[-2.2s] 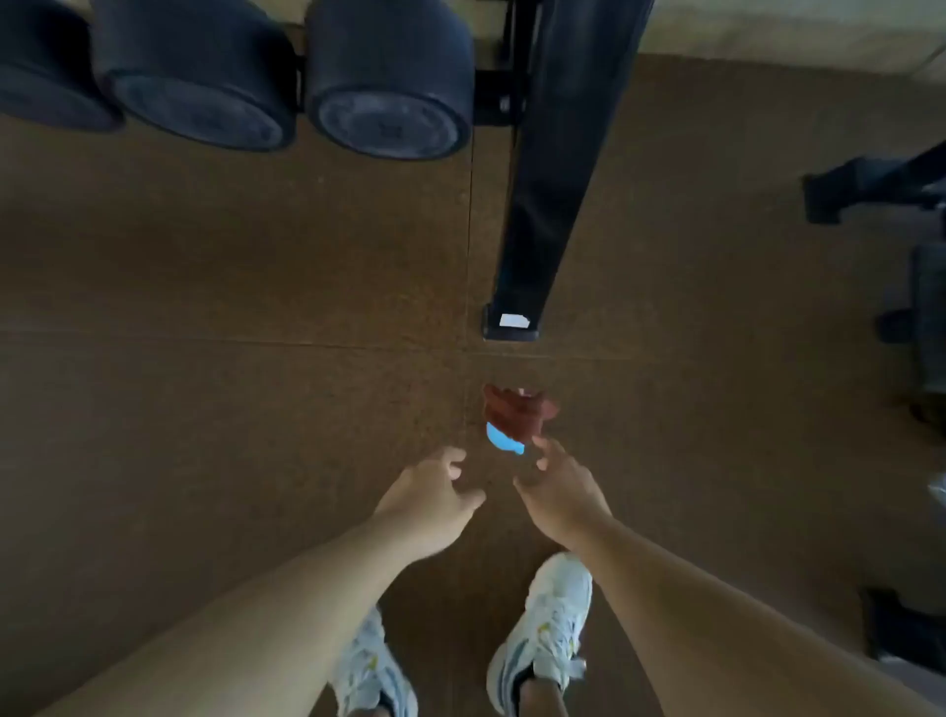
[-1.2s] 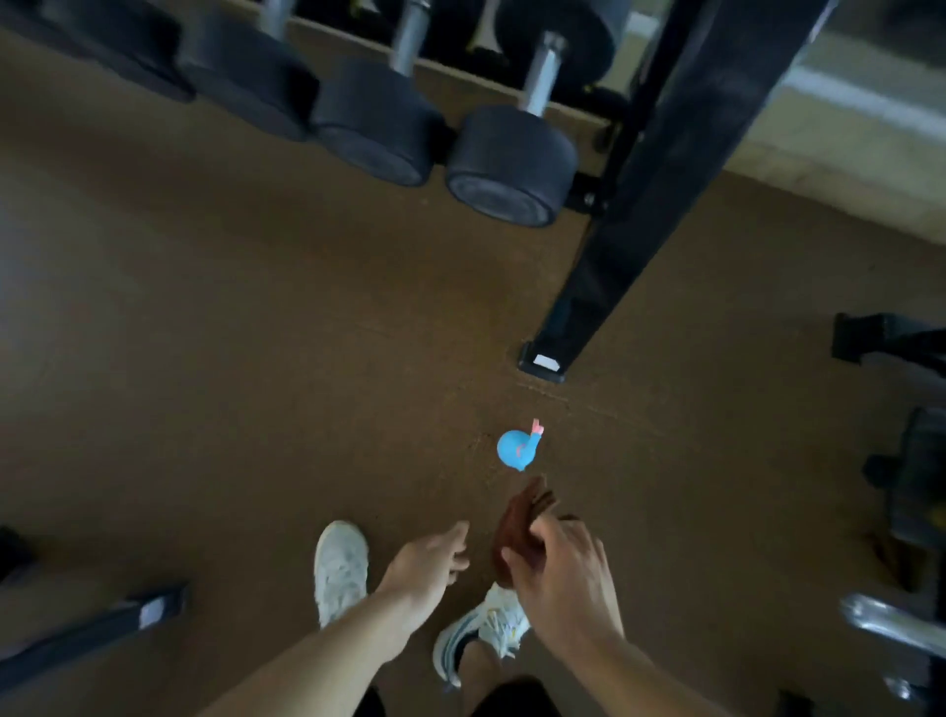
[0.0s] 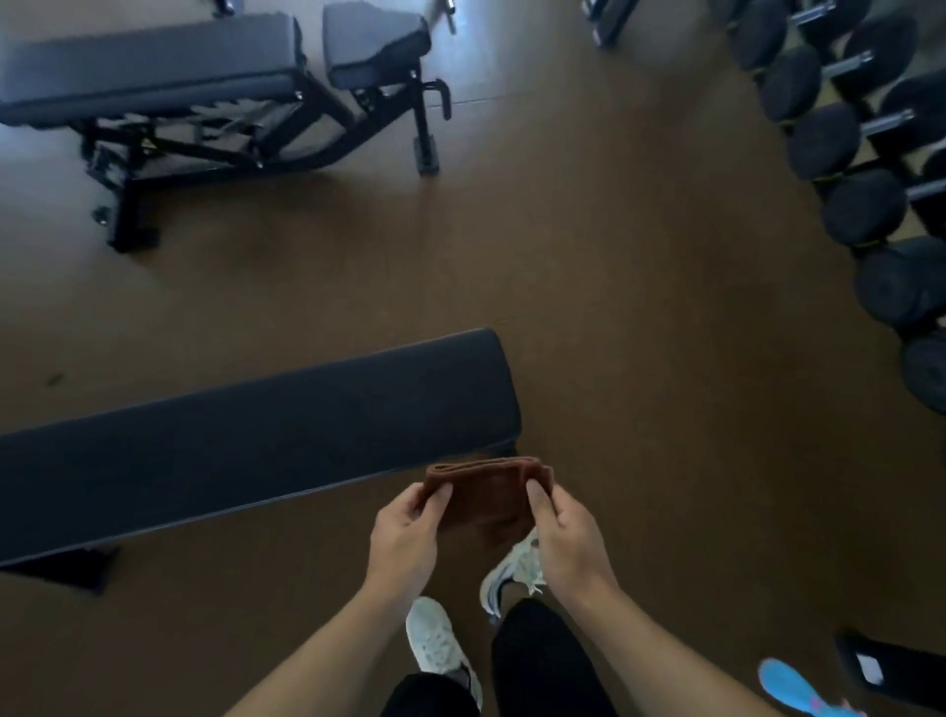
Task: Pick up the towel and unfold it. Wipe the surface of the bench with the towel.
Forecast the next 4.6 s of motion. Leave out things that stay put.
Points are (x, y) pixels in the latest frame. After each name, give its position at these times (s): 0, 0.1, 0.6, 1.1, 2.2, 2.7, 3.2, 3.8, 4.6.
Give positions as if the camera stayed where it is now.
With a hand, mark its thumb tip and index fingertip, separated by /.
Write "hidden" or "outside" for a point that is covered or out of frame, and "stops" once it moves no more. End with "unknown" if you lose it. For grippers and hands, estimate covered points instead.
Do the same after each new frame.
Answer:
brown towel: (486, 497) (475, 459) (454, 299) (457, 386) (446, 350) (412, 429) (371, 402) (408, 406) (490, 416)
left hand: (444, 481)/(460, 486) (437, 442)/(452, 447) (420, 331)/(433, 328) (414, 445)/(425, 424) (433, 365)/(436, 355) (403, 360)/(412, 352) (349, 362)/(356, 356) (375, 379)/(381, 356) (425, 393)/(420, 368)
right hand: (534, 477)/(516, 471) (520, 434)/(504, 432) (487, 316)/(471, 324) (447, 469)/(439, 409) (444, 341)/(447, 323) (397, 447)/(386, 422) (328, 433)/(337, 388) (381, 430)/(399, 392) (475, 433)/(484, 408)

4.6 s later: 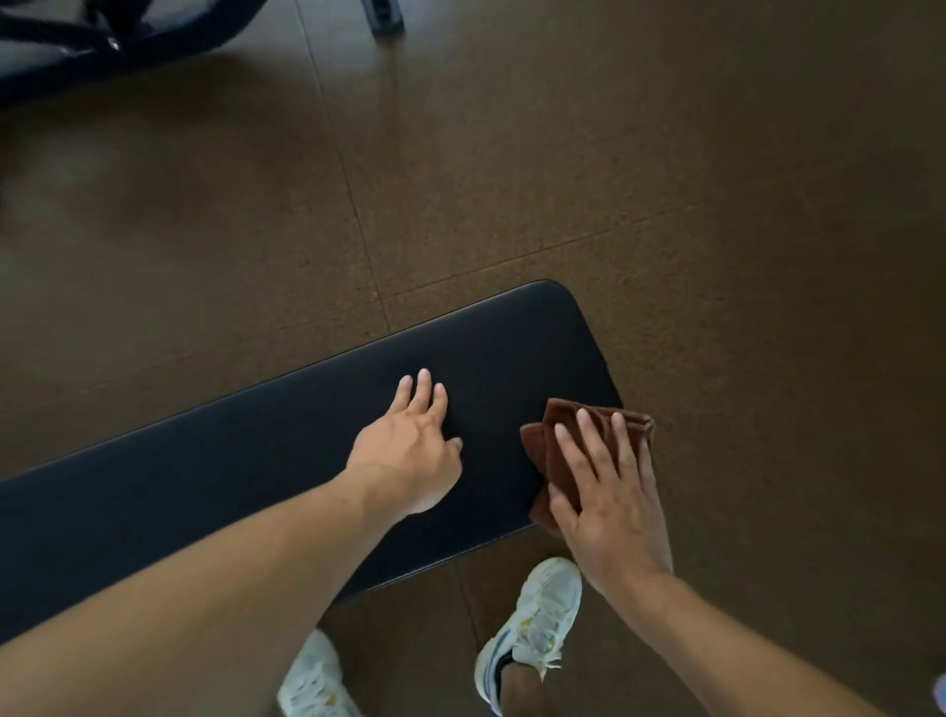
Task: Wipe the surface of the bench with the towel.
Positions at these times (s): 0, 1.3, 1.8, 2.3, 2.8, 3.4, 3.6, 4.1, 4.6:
brown towel: (584, 455) (447, 396) (312, 521) outside outside (98, 476) (222, 455) (12, 518) outside
left hand: (455, 430)/(436, 376) (187, 541)/(154, 480) (171, 540)/(167, 477) outside outside outside outside outside outside
right hand: (559, 489)/(565, 434) (406, 398)/(445, 356) (267, 529)/(321, 472) outside outside (59, 481)/(107, 428) (174, 436)/(246, 411) outside/(34, 467) outside

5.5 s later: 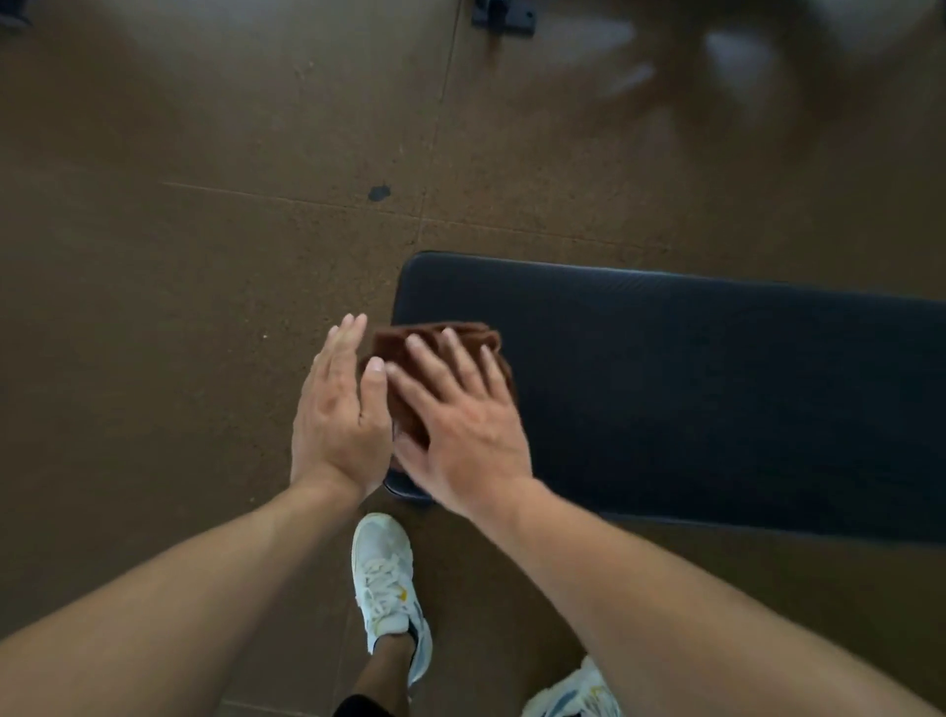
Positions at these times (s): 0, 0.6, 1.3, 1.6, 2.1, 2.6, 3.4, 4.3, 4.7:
brown towel: (436, 381) (829, 486) (434, 405) (669, 341) (508, 269) (506, 431) outside (461, 379) (914, 326)
left hand: (372, 360)/(358, 314) (673, 441)/(640, 390) (399, 395)/(374, 354) (422, 360)/(397, 321) (327, 368)/(306, 321) (516, 419)/(488, 350) (830, 563)/(792, 458) (588, 371)/(569, 308) outside/(921, 369)
right hand: (394, 432)/(390, 367) (803, 513)/(810, 456) (382, 460)/(380, 390) (648, 356)/(669, 319) (476, 274)/(489, 238) (477, 490)/(468, 424) outside (483, 435)/(464, 355) (911, 353)/(889, 303)

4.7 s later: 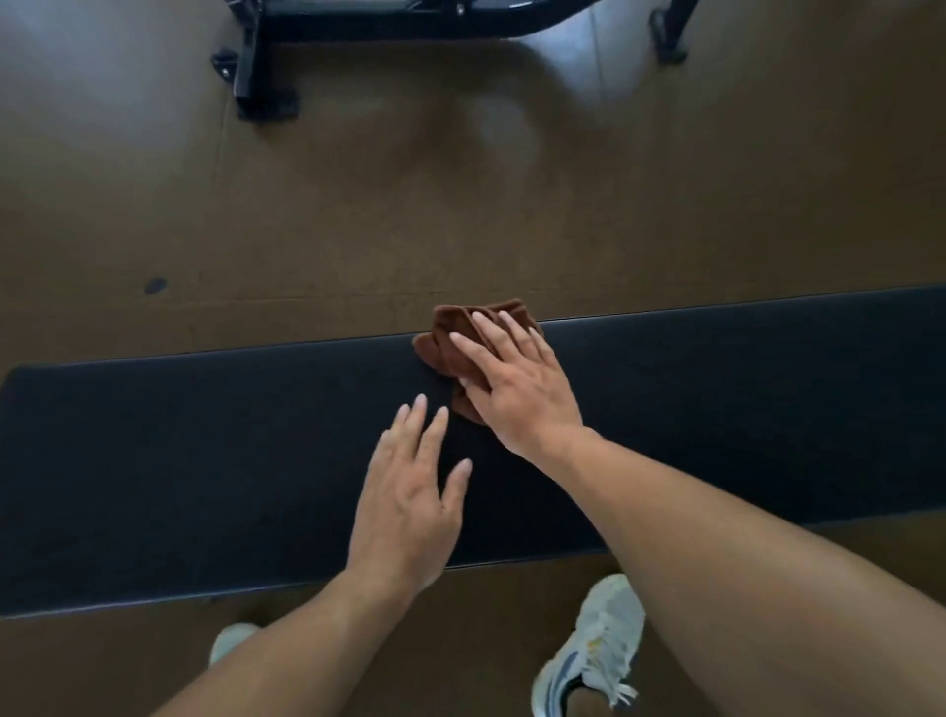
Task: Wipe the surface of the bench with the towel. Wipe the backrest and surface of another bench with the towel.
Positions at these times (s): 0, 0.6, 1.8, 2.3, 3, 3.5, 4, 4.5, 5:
brown towel: (473, 352) (862, 391) (910, 292) outside (644, 555) outside hidden hidden outside
left hand: (465, 453)/(438, 397) (686, 469)/(695, 445) outside/(892, 306) outside/(888, 361) (610, 564)/(573, 524) outside unknown
right hand: (466, 377)/(458, 334) (825, 394)/(845, 365) (911, 308)/(890, 277) outside (658, 594)/(625, 533) outside unknown

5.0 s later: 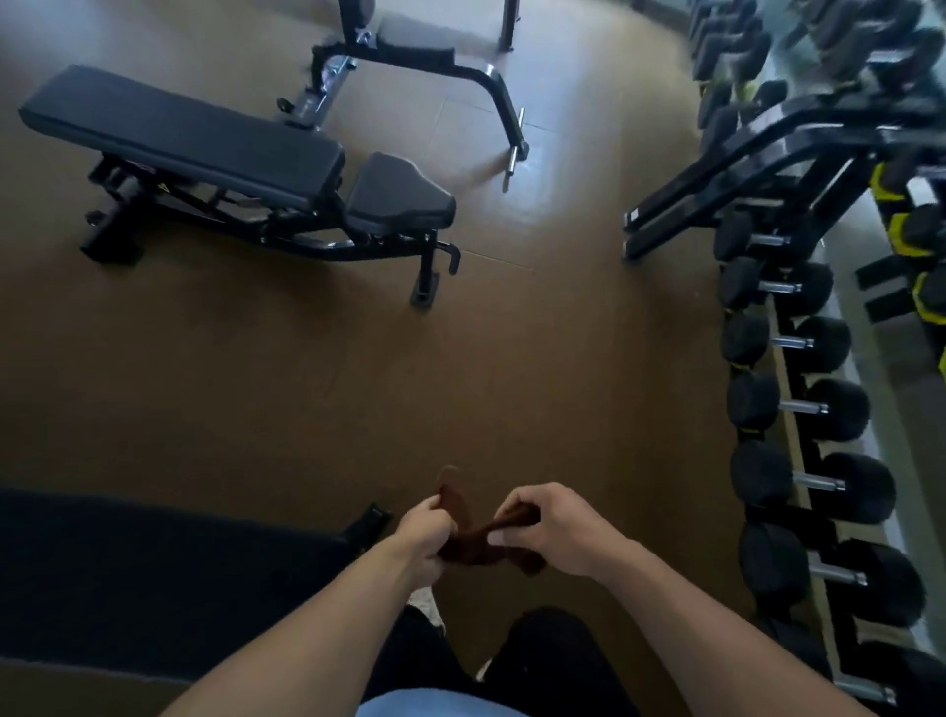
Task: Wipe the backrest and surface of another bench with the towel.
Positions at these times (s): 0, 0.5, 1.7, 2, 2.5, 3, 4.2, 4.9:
brown towel: (480, 535) (533, 306) (384, 154) (393, 147) (378, 196) (388, 160) (374, 161) (435, 185)
left hand: (445, 541)/(458, 500) (503, 298)/(520, 283) (366, 180)/(360, 194) (380, 161)/(375, 181) (340, 185)/(340, 191) (346, 175)/(347, 179) (324, 149)/(331, 164) (387, 172)/(368, 158)
right hand: (491, 537)/(498, 531) (526, 257)/(524, 261) (389, 117)/(396, 127) (405, 110)/(409, 120) (364, 203)/(373, 198) (367, 161)/(380, 150) (349, 174)/(354, 174) (421, 184)/(437, 180)

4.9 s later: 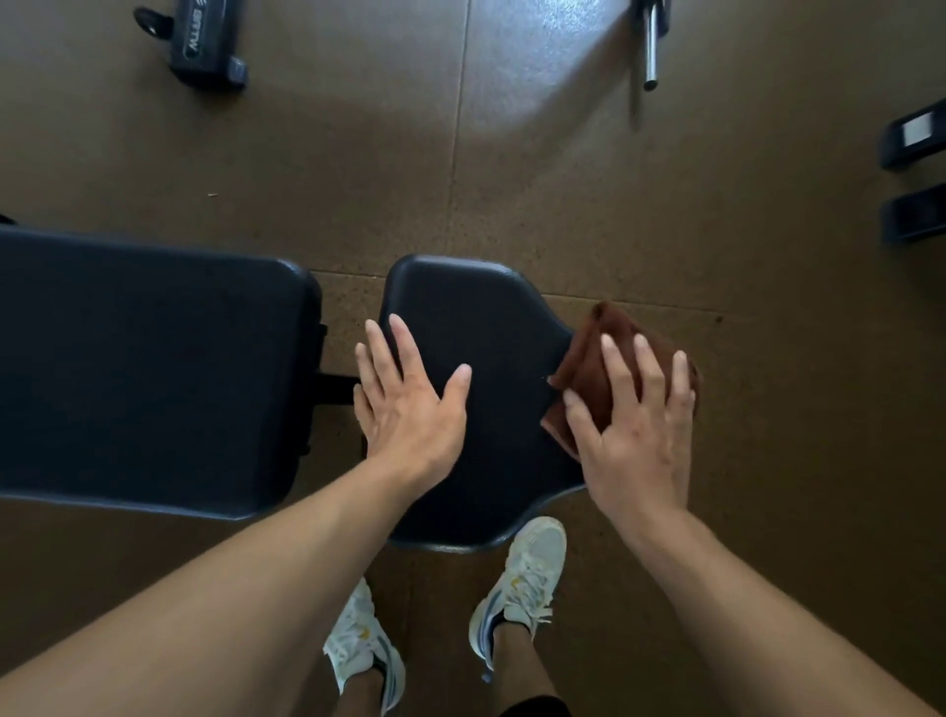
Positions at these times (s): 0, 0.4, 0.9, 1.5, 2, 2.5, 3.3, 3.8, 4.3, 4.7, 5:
brown towel: (613, 383) (510, 296) (595, 351) (485, 269) (621, 439) (427, 308) (475, 461) (641, 372) (503, 274) (532, 289) (621, 353)
left hand: (462, 364)/(392, 312) (452, 366)/(391, 312) (453, 365)/(395, 309) (446, 369)/(392, 312) (431, 370)/(395, 315) (281, 398)/(276, 332) (418, 376)/(405, 323) (515, 376)/(400, 286) (522, 372)/(399, 283) (507, 377)/(400, 283) (520, 372)/(404, 284)
right hand: (573, 394)/(608, 343) (460, 309)/(469, 255) (545, 361)/(572, 318) (469, 258)/(473, 248) (558, 466)/(605, 429) (363, 350)/(374, 299) (435, 512)/(433, 461) (650, 348)/(651, 354) (445, 250)/(454, 241) (528, 284)/(527, 255) (622, 367)/(631, 337)

